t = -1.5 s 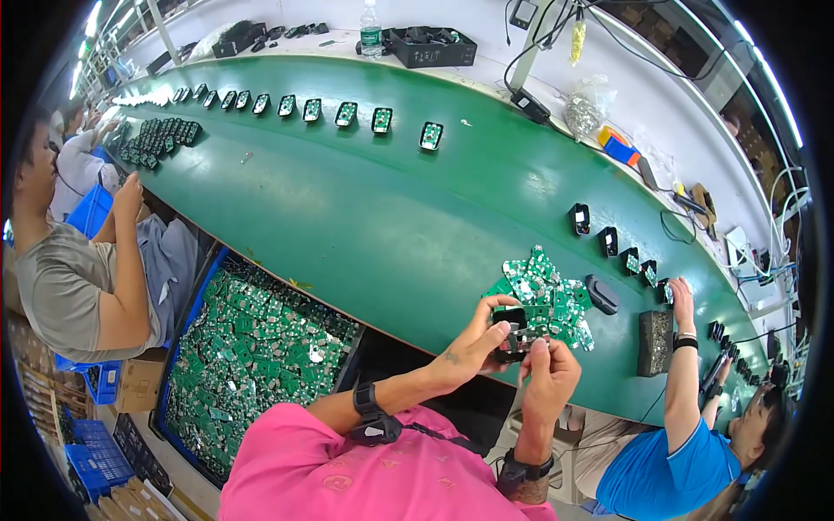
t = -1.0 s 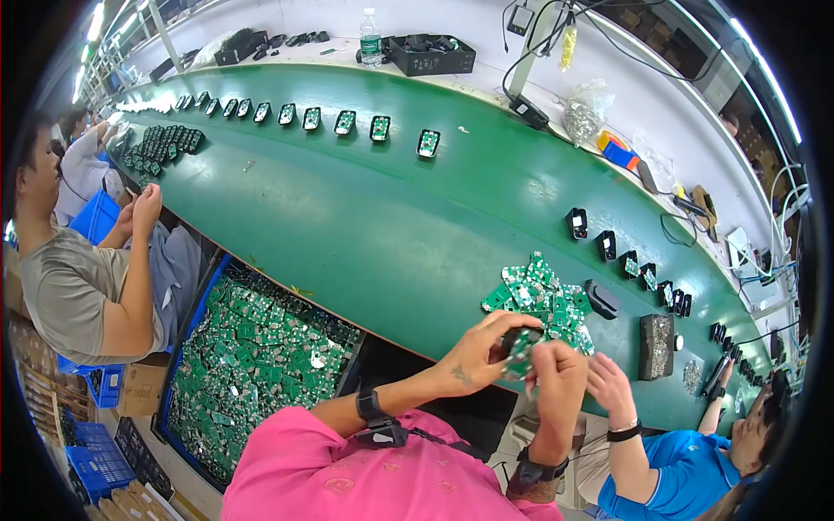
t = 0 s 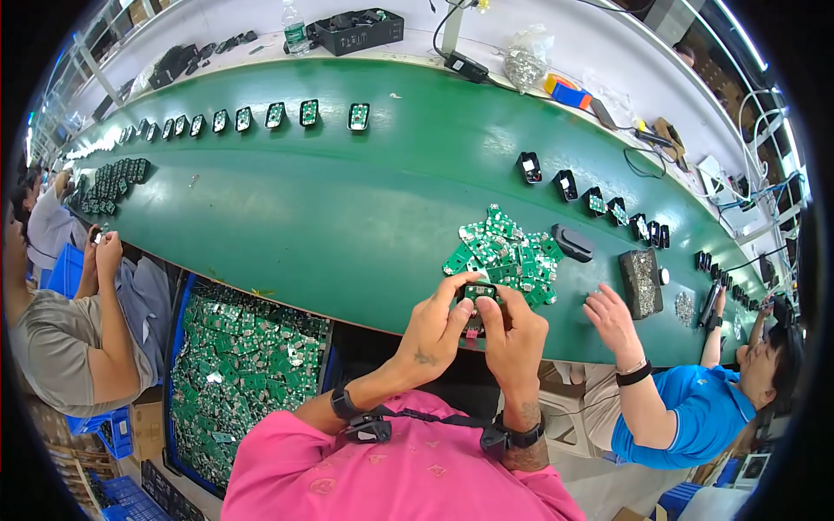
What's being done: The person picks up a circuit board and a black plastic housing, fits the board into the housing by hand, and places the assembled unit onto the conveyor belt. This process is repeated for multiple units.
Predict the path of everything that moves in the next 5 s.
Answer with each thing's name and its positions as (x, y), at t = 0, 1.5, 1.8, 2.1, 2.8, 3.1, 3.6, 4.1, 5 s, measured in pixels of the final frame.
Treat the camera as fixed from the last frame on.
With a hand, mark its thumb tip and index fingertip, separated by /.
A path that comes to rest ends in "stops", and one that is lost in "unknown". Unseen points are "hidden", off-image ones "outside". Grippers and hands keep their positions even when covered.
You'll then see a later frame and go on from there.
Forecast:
black plastic housing: (478, 305) (480, 291) (468, 282) (422, 156) (405, 124) (405, 124) (405, 124) (405, 124) (392, 130)
green circuit board: (478, 306) (480, 291) (468, 279) (420, 155) hidden hidden hidden hidden hidden
black housing with green circuit board: (358, 117) (358, 117) (358, 117) (358, 117) (347, 118) (405, 184) (433, 254) (384, 176) (339, 113)
left hand: (469, 301)/(474, 276) (469, 292)/(474, 265) (459, 279)/(466, 254) (413, 151)/(418, 138) (353, 138)/(352, 105) (415, 223)/(418, 173) (439, 237)/(435, 245) (392, 214)/(393, 161) (381, 144)/(393, 119)
right hand: (485, 299)/(492, 299) (484, 290)/(488, 264) (474, 277)/(478, 250) (415, 290)/(425, 268) (401, 302)/(405, 297) (435, 268)/(422, 257) (466, 248)/(426, 268) (415, 282)/(434, 257) (396, 302)/(399, 299)

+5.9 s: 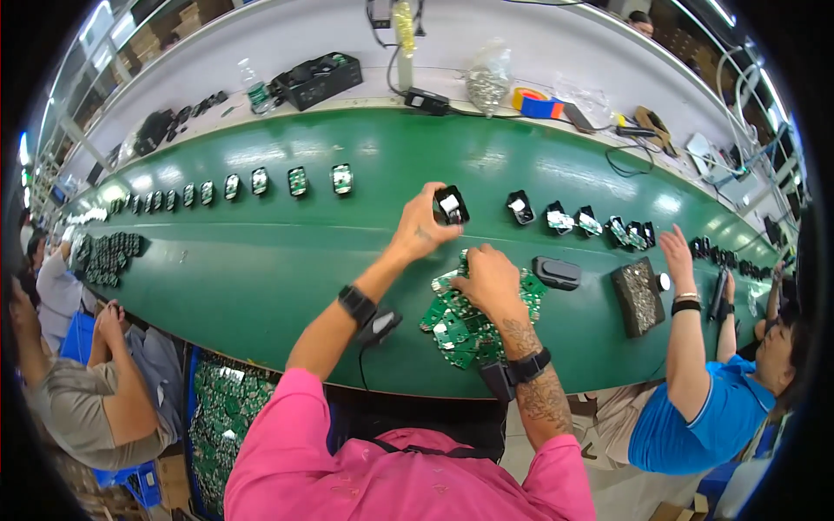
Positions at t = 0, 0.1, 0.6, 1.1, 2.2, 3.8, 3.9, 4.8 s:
black plastic housing: (451, 206) (433, 231) (419, 312) (423, 322) (447, 335) (448, 343) stops
green circuit board: hidden hidden (461, 338) (449, 354) (449, 340) (455, 352) (455, 352) (467, 354)
left hand: (460, 230)/(445, 190) (445, 257)/(430, 210) (441, 343)/(427, 280) (447, 346)/(424, 283) (455, 357)/(456, 306) (453, 355)/(451, 308) (454, 356)/(451, 308) (461, 365)/(462, 317)
right hand: (461, 279)/(475, 264) (461, 277)/(475, 264) (487, 313)/(483, 336) (471, 338)/(470, 359) (461, 347)/(468, 334) (466, 367)/(468, 362) (466, 369)/(467, 363) (483, 360)/(487, 357)

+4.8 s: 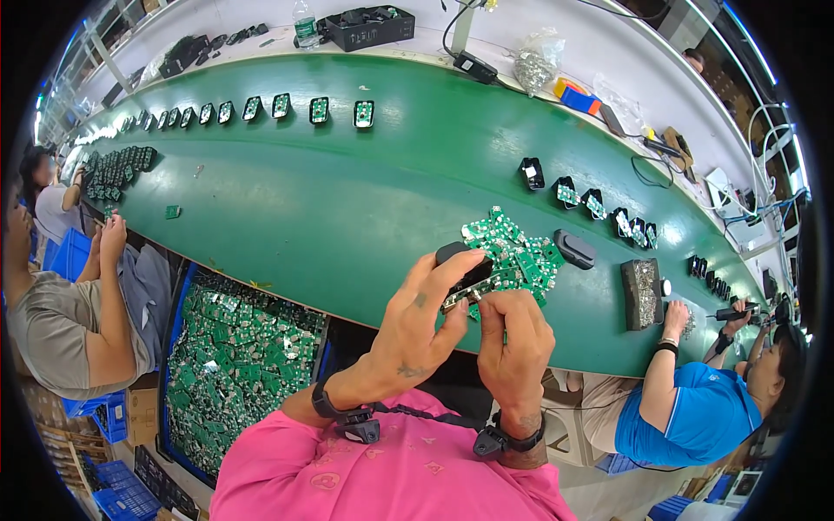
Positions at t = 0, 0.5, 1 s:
black plastic housing: (463, 264) (455, 269) (400, 272)
green circuit board: (468, 294) (473, 292) (410, 283)
left hand: (460, 305)/(471, 252) (453, 307)/(471, 259) (406, 289)/(409, 251)
right hand: (483, 305)/(488, 302) (476, 303)/(479, 300) (429, 288)/(432, 291)

